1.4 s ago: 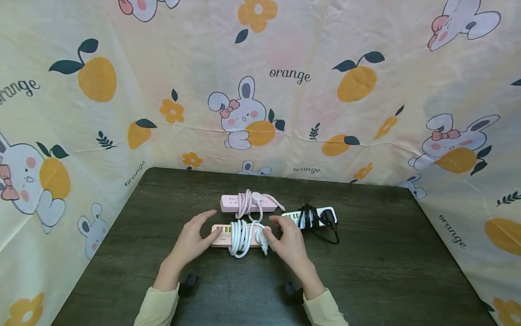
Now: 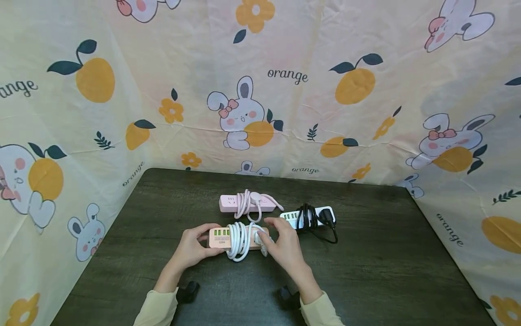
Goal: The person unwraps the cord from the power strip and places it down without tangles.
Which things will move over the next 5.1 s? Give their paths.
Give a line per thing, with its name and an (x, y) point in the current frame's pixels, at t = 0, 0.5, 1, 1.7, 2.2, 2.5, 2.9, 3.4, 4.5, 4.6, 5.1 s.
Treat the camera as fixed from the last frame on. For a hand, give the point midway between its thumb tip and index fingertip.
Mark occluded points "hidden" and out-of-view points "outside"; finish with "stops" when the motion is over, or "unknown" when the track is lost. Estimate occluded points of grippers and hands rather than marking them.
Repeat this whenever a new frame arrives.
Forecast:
peach power strip with white cord: (239, 237) (244, 225) (262, 210) (273, 209) (273, 207) (274, 208) (272, 210) (275, 214) stops
left hand: (221, 239) (224, 228) (240, 212) (251, 209) (254, 208) (254, 209) (253, 210) (255, 214) stops
right hand: (261, 227) (269, 216) (285, 202) (294, 206) (296, 207) (296, 210) (293, 212) (295, 216) stops

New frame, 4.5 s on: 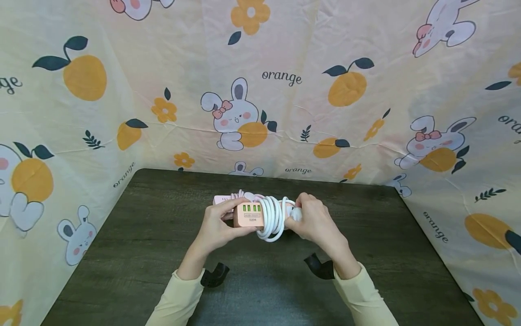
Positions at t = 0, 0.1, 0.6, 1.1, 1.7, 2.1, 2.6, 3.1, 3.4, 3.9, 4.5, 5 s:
peach power strip with white cord: (271, 215) (270, 214) (272, 215) (272, 214) (271, 213) (270, 214) (270, 216) (270, 213) (272, 215) (270, 218) (254, 207) (254, 210)
left hand: (251, 216) (250, 215) (251, 217) (252, 217) (250, 216) (251, 216) (250, 218) (252, 217) (252, 218) (250, 221) (233, 211) (231, 211)
right hand: (293, 216) (293, 214) (294, 216) (295, 215) (293, 213) (291, 214) (293, 215) (293, 213) (292, 215) (288, 219) (296, 215) (328, 192)

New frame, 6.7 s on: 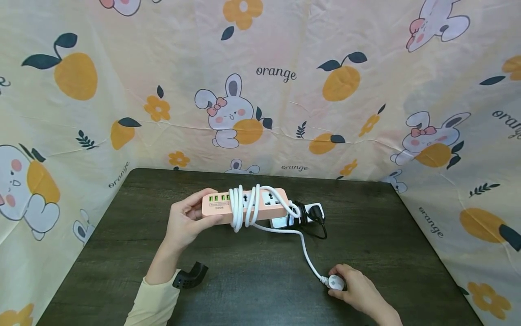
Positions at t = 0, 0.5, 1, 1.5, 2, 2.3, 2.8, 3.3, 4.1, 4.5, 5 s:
peach power strip with white cord: (245, 205) (248, 206) (246, 209) (244, 208) (237, 205) (231, 204) (218, 197) (221, 197) stops
left hand: (217, 205) (220, 207) (219, 209) (218, 209) (211, 206) (205, 206) (191, 200) (195, 200) stops
right hand: (327, 286) (284, 231) (293, 221) (327, 222) (333, 231) (365, 208) (388, 234) (378, 275) (343, 272) (280, 241) (264, 240)

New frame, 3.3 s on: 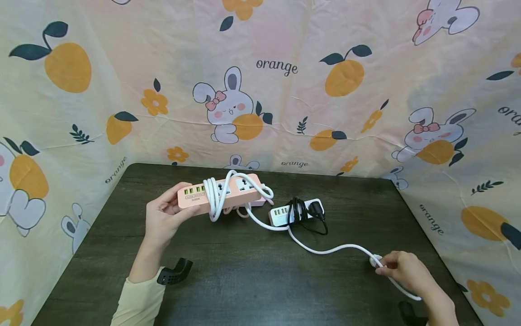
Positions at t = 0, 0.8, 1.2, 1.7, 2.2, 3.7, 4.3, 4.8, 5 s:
peach power strip with white cord: (220, 194) (222, 194) (222, 193) (222, 193) (222, 195) (212, 196) (201, 188) (206, 190) (206, 190)
left hand: (193, 197) (194, 198) (194, 198) (194, 198) (194, 199) (186, 200) (176, 193) stops
right hand: (378, 273) (343, 270) (280, 239) (263, 238) (266, 237) (382, 197) (363, 237) (355, 257) (355, 261)

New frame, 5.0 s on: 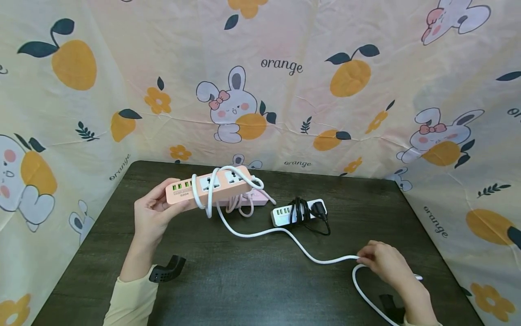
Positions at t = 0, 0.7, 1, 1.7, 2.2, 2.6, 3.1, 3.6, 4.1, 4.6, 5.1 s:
peach power strip with white cord: (209, 187) (212, 189) (213, 190) (212, 192) (211, 192) (212, 192) (214, 197) (214, 194) (210, 194) (209, 201) (188, 197)
left hand: (184, 191) (186, 192) (187, 193) (185, 196) (185, 196) (185, 196) (187, 200) (187, 197) (183, 196) (184, 203) (162, 201)
right hand: (357, 262) (322, 240) (295, 235) (265, 231) (246, 236) (242, 241) (271, 202) (285, 220) (297, 197) (361, 172) (417, 187)

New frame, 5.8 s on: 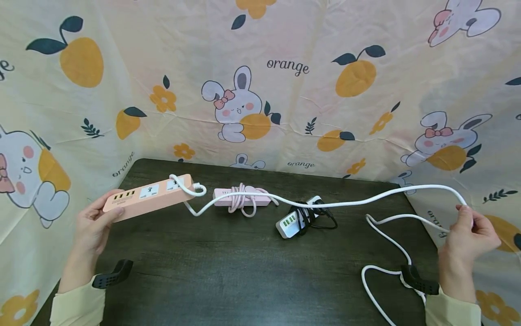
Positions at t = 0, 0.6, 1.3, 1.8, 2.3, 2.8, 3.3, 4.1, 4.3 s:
peach power strip with white cord: (150, 197) (140, 221) (134, 227) (135, 235) (135, 239) (135, 240) (135, 240) (139, 230) (140, 227)
left hand: (123, 198) (114, 221) (110, 228) (112, 241) (107, 249) (108, 251) (111, 251) (130, 229) (138, 224)

